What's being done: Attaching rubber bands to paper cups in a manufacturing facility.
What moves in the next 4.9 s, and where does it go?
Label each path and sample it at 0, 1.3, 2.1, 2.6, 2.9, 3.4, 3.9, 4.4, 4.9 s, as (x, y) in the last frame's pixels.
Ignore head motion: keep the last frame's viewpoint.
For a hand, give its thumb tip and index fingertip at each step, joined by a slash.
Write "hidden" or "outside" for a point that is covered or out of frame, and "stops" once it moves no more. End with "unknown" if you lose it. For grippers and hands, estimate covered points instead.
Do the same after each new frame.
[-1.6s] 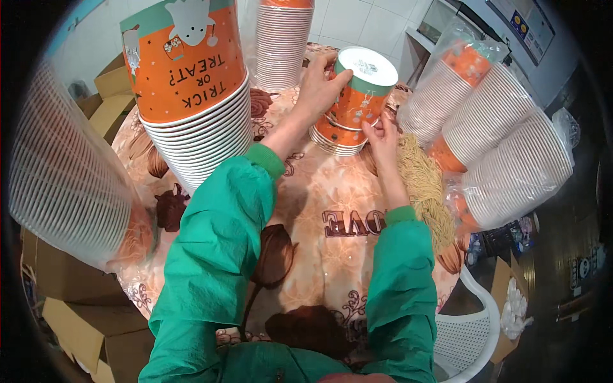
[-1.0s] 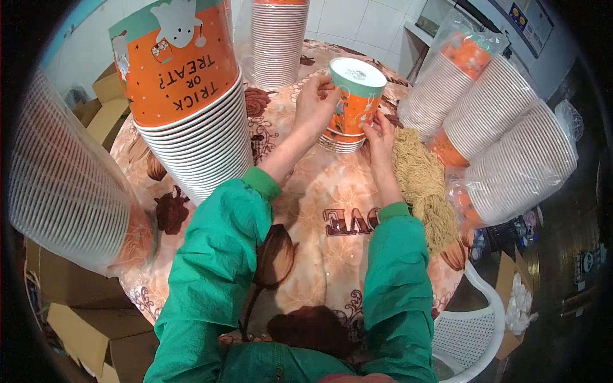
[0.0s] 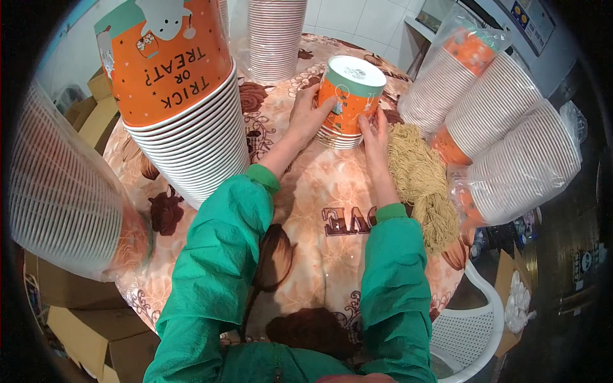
orange Halloween paper cup: (166, 59) (166, 59) (166, 59) (166, 59) (166, 59) (168, 52) (185, 47) (180, 27) (187, 10)
left hand: (335, 98)/(321, 85) (330, 100)/(320, 88) (312, 104)/(309, 108) (326, 152)/(317, 138) (307, 170)/(309, 153) (107, 97)/(106, 76) (126, 82)/(137, 69) (107, 89)/(113, 63) (136, 88)/(106, 55)
right hand: (363, 115)/(376, 104) (362, 121)/(375, 111) (379, 123)/(377, 116) (364, 137)/(367, 129) (343, 163)/(353, 148) (284, 186)/(278, 181) (189, 89)/(236, 37) (189, 53)/(226, 15) (198, 32)/outside

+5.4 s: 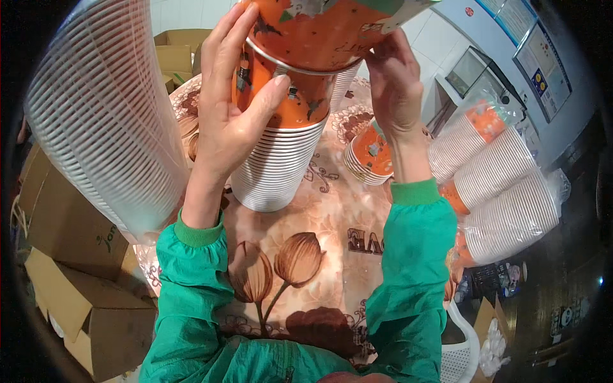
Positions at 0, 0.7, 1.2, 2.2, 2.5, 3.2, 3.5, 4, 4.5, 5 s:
orange Halloween paper cup: (326, 29) (403, 162) (394, 193) (378, 217) (377, 218) (371, 207) (362, 199) (350, 186) stops
left hand: (284, 79)/(257, 7) (356, 184)/(347, 134) (357, 208)/(366, 192) (337, 233)/(357, 221) (352, 220)/(364, 215) (352, 205)/(357, 192) (351, 201)/(353, 189) (350, 203)/(353, 193) (352, 206)/(354, 195) (348, 216)/(356, 203)
right hand: (383, 56)/(372, 14) (430, 188)/(413, 169) (414, 230)/(398, 216) (406, 252)/(424, 221) (382, 260)/(428, 222) (370, 248)/(416, 215) (374, 225)/(384, 206) (366, 205)/(370, 193) (362, 208)/(370, 196) (373, 209)/(376, 196)

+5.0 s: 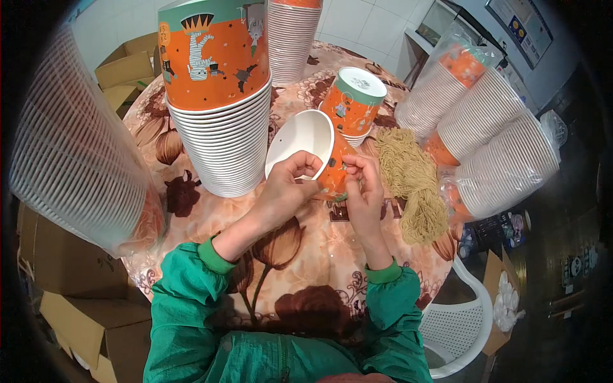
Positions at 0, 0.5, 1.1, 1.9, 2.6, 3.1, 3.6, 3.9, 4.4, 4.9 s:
orange Halloween paper cup: (316, 153) (317, 151) (316, 147) (334, 142) (329, 145) (320, 153) (333, 152) (342, 163) (343, 172) (338, 170)
left hand: (319, 186)/(326, 171) (317, 190)/(322, 174) (306, 181)/(315, 169) (314, 162)/(320, 147) (321, 195)/(339, 185) (318, 184)/(328, 163) (321, 198)/(338, 182) (313, 211)/(330, 202) (322, 209)/(323, 204) (330, 201)/(319, 198)
right hand: (347, 174)/(347, 160) (347, 173)/(350, 160) (353, 172)/(355, 167) (355, 180)/(359, 167) (388, 159)/(379, 152) (366, 168)/(359, 162) (378, 165)/(370, 157) (391, 156)/(386, 145) (381, 162)/(373, 146) (393, 169)/(365, 152)

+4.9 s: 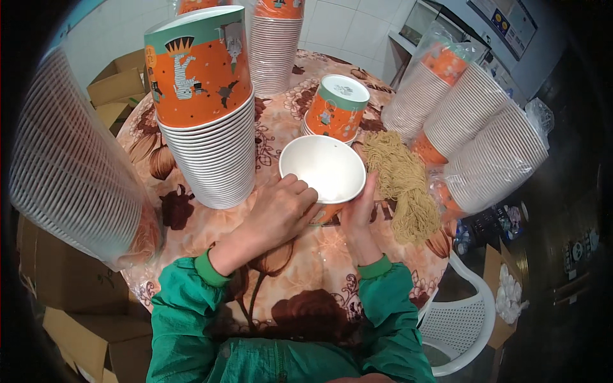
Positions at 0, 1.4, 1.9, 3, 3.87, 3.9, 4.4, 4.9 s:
orange Halloween paper cup: (324, 176) (311, 158) (307, 164) (315, 171) (300, 159) stops
left hand: (318, 207)/(307, 204) (307, 200)/(313, 187) (301, 190)/(295, 181) (298, 197)/(305, 186) (291, 189)/(302, 181) (291, 190)/(302, 182) (287, 196)/(291, 187) (287, 195)/(289, 189)
right hand: (379, 171)/(351, 157) (338, 188)/(350, 172) (344, 183)/(350, 159) (341, 191)/(338, 186) (343, 197)/(349, 174) (351, 199)/(355, 182) (414, 201)/(415, 200) (400, 205)/(400, 199)

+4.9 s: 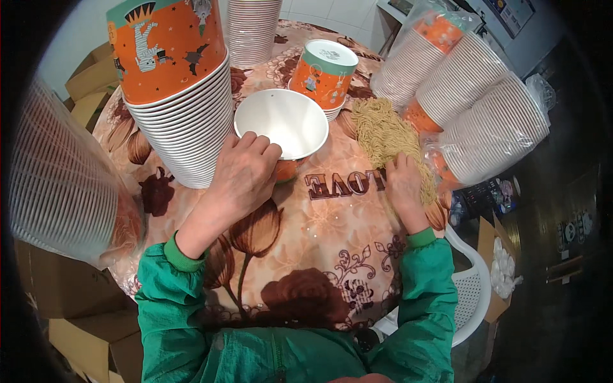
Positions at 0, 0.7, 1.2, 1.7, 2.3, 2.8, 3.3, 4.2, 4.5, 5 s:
piece of tan string: (387, 189) (357, 194) (321, 216) (358, 210) (318, 201) (284, 179) (286, 189) (301, 175) stops
left hand: (267, 169)/(269, 162) (271, 172)/(272, 159) (310, 225)/(332, 207) (314, 211)/(312, 209) (300, 203)/(296, 202) (268, 175)/(264, 177) (280, 189)/(277, 186) (273, 167)/(279, 158) (280, 169)/(284, 161) unknown
right hand: (392, 174)/(392, 169) (357, 202)/(358, 201) (326, 226)/(326, 221) (395, 217)/(394, 215) (337, 221)/(339, 197) (296, 188)/(296, 184) (290, 189)/(286, 179) (304, 181)/(305, 182) (302, 175)/(304, 177) (303, 175)/(306, 176)

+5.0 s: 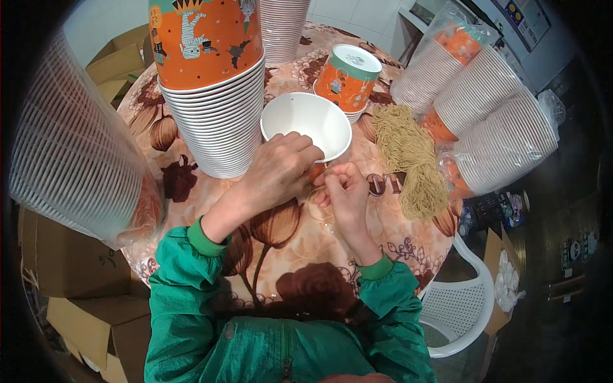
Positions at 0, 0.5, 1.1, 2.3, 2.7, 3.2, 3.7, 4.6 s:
orange Halloween paper cup: (307, 130) (307, 131) (306, 137) (304, 132) (304, 135) (322, 126) stops
piece of tan string: (327, 169) (325, 170) (323, 170) (325, 183) (324, 179) (308, 172) (309, 164) (313, 172)
right hand: (328, 172)/(330, 173) (326, 170)/(328, 171) (326, 168)/(326, 172) (325, 177)/(316, 176) (327, 176)/(320, 175) (304, 175)/(298, 174) (303, 177)/(298, 175) (319, 179)/(316, 172)

